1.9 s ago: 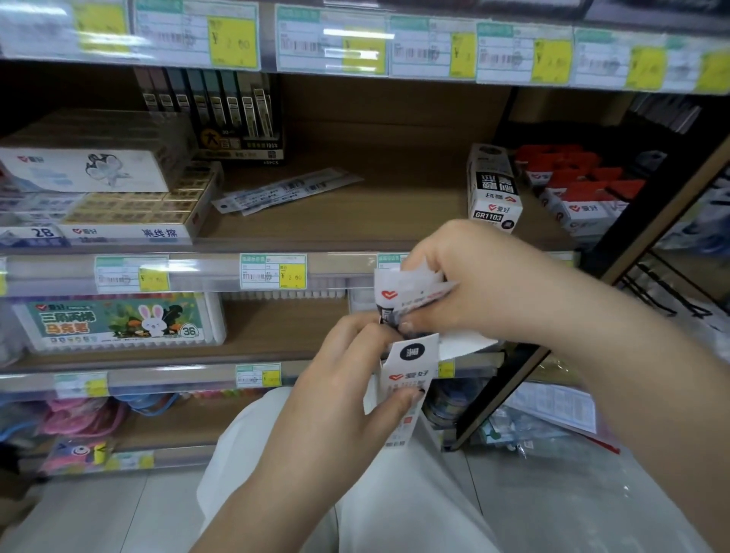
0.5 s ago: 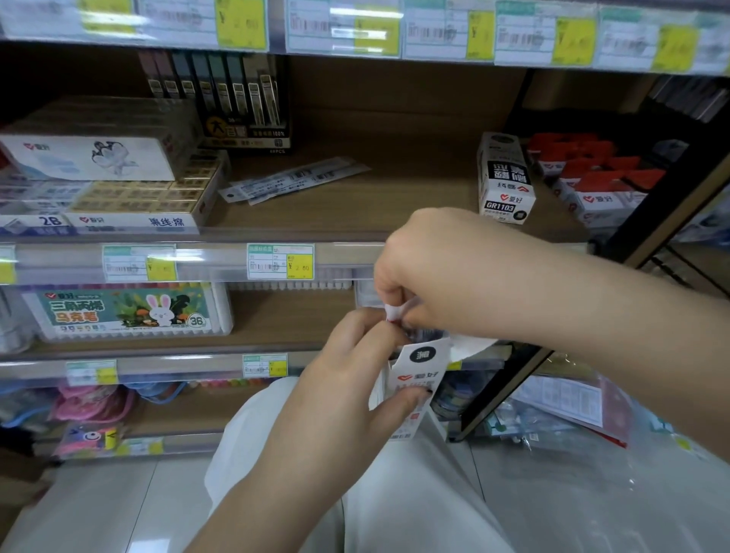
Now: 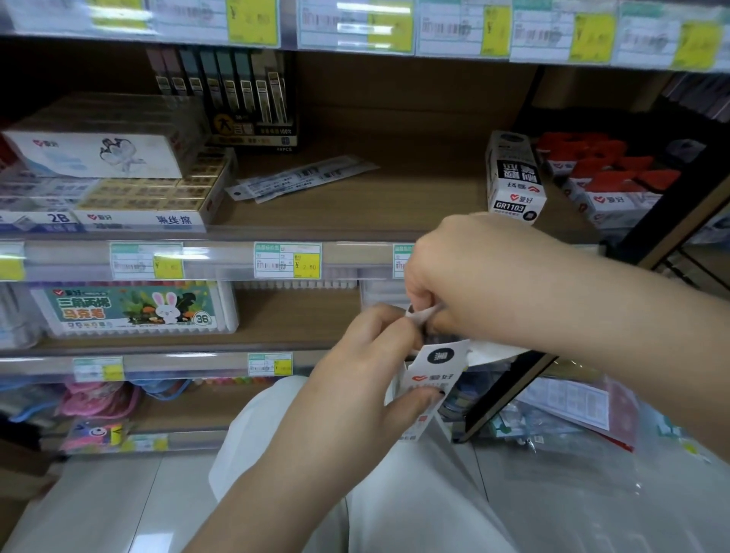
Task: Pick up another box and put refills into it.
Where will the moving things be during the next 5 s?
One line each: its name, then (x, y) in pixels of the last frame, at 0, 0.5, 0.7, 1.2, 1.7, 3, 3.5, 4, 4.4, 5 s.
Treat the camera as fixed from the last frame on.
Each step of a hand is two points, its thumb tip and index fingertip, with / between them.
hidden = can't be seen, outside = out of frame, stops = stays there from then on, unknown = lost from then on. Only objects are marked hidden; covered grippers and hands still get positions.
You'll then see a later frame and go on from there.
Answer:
white and black pen refill box: (431, 382) (417, 371) (423, 371) (423, 352) (407, 335) (454, 367) (439, 377) hidden hidden hidden
bunch of white pen refill packets: (422, 318) (406, 306) (408, 312) hidden hidden hidden hidden hidden hidden hidden
bunch of long pen refill packets: (303, 179) (303, 179) (303, 179) (303, 179) (287, 182) hidden (579, 106) hidden hidden hidden
left hand: (442, 391)/(428, 357) (435, 378)/(421, 339) (441, 379)/(432, 335) (439, 367)/(433, 317) (414, 367)/(410, 325) (466, 394)/(465, 307) (455, 393)/(450, 326) unknown
right hand: (406, 305)/(416, 312) (404, 307)/(416, 309) (413, 297)/(411, 309) (400, 251)/(405, 257) (328, 183)/(305, 154) unknown

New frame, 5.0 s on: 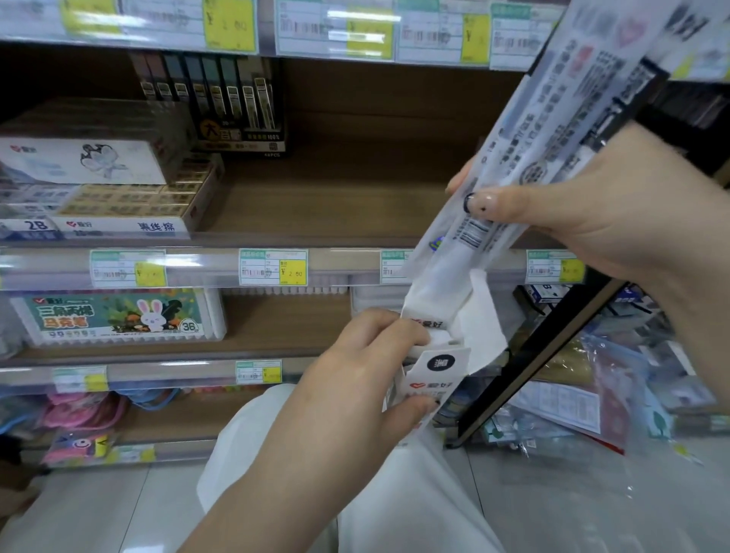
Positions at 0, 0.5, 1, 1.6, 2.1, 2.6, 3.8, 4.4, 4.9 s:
white and black pen refill box: hidden hidden hidden (422, 376) (420, 379) (417, 376) (408, 388) (398, 387) (404, 375)
bunch of long pen refill packets: hidden hidden hidden (458, 222) (429, 255) (415, 281) (397, 322) (392, 306) (397, 316)

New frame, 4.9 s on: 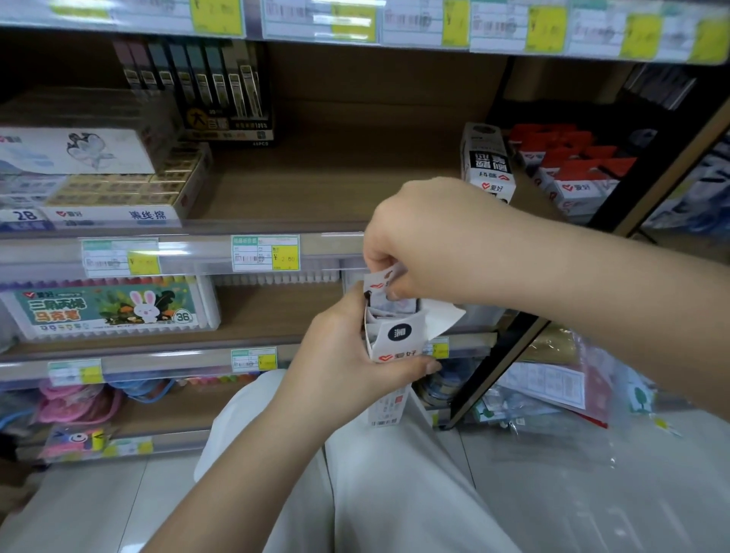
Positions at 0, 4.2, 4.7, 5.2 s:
bunch of long pen refill packets: (386, 287) (384, 301) (392, 312) (399, 323)
left hand: (437, 366)/(409, 308) (430, 360)/(403, 295) (425, 353)/(401, 293) (444, 365)/(417, 302)
right hand: (376, 277)/(392, 271) (398, 294)/(408, 290) unknown

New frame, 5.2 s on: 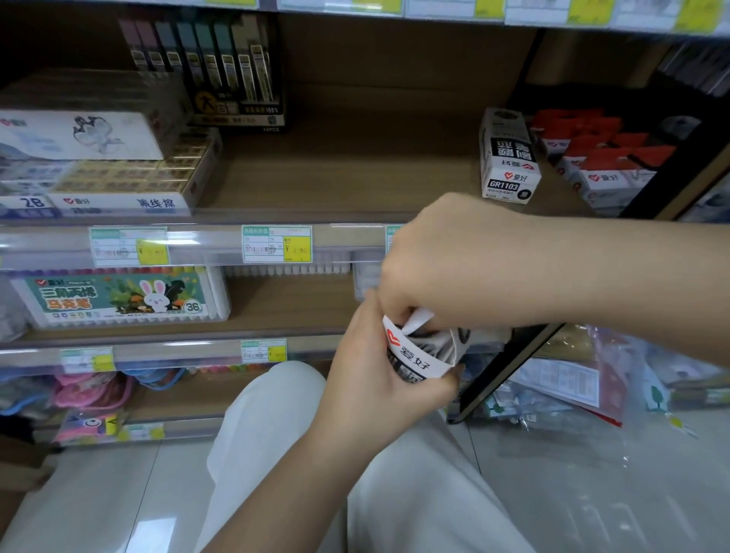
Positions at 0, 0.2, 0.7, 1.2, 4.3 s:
white and black pen refill box: (420, 356) (423, 345) (385, 312) (393, 343) (364, 353)
bunch of long pen refill packets: (417, 320) (425, 304) hidden hidden hidden
left hand: (466, 366)/(438, 300) (465, 363)/(435, 294) (446, 320)/(385, 252) (373, 278)/(382, 231) (348, 265)/(343, 275)
right hand: (411, 318)/(425, 314) (407, 318)/(413, 321) (407, 310)/(382, 243) (416, 288)/(373, 257) (359, 284)/(331, 224)

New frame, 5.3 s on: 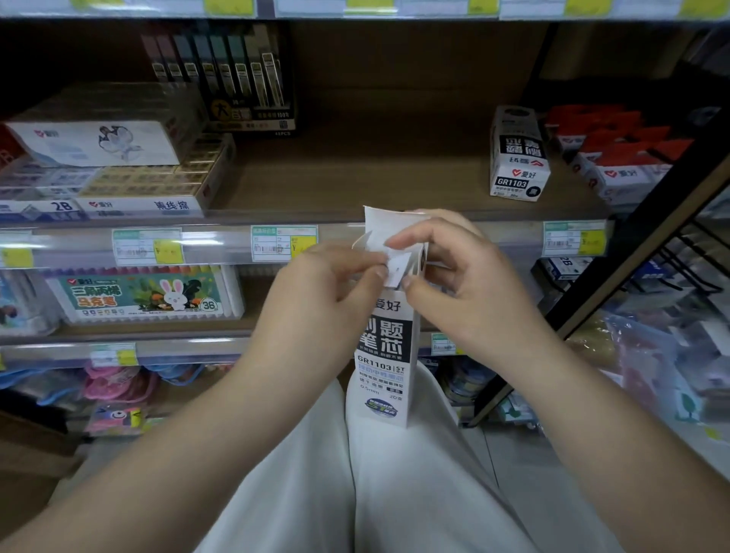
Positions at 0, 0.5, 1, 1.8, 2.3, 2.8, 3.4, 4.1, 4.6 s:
left hand: (381, 263)/(402, 261) (394, 269)/(389, 257) (367, 275)/(399, 260) (369, 262)/(360, 255) (379, 272)/(368, 250) (378, 282)/(367, 258) (368, 282)/(367, 260) (356, 286)/(359, 268) (383, 279)/(380, 271)
right hand: (405, 278)/(382, 247) (402, 280)/(380, 235) (393, 275)/(383, 268) (405, 272)/(406, 264) (412, 270)/(388, 255) (401, 280)/(384, 262) (402, 289)/(385, 265) (396, 299)/(380, 277) (423, 270)/(397, 257)

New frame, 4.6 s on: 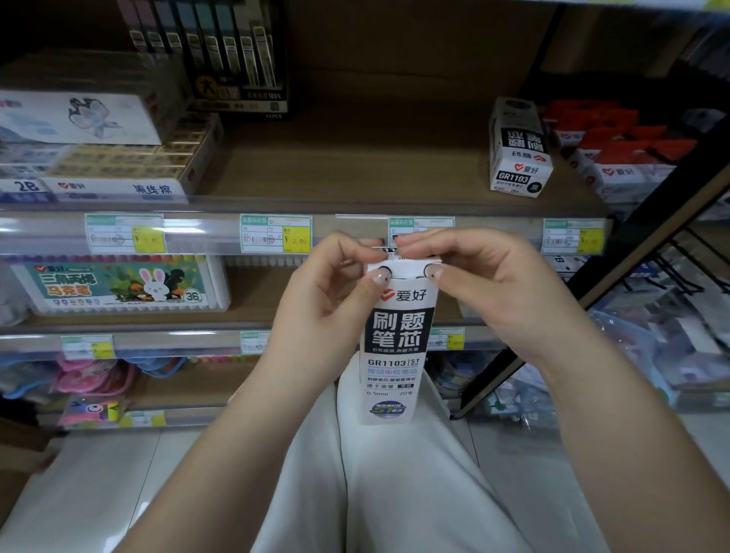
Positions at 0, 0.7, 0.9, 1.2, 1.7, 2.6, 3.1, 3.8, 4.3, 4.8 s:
left hand: (384, 275)/(382, 267) (411, 271)/(401, 255) (421, 270)/(412, 249) (396, 273)/(394, 237) (386, 269)/(391, 236) (378, 257)/(389, 245) (373, 258)/(385, 249) (378, 264)/(371, 255) (388, 276)/(383, 257) (381, 265)/(380, 247)
right hand: (426, 267)/(401, 252) (418, 275)/(399, 254) (417, 266)/(398, 245) (422, 258)/(401, 235) (412, 251)/(392, 236) (410, 270)/(402, 255) (391, 270)/(384, 255) (392, 275)/(369, 244) (401, 274)/(381, 238) (410, 261)/(392, 230)

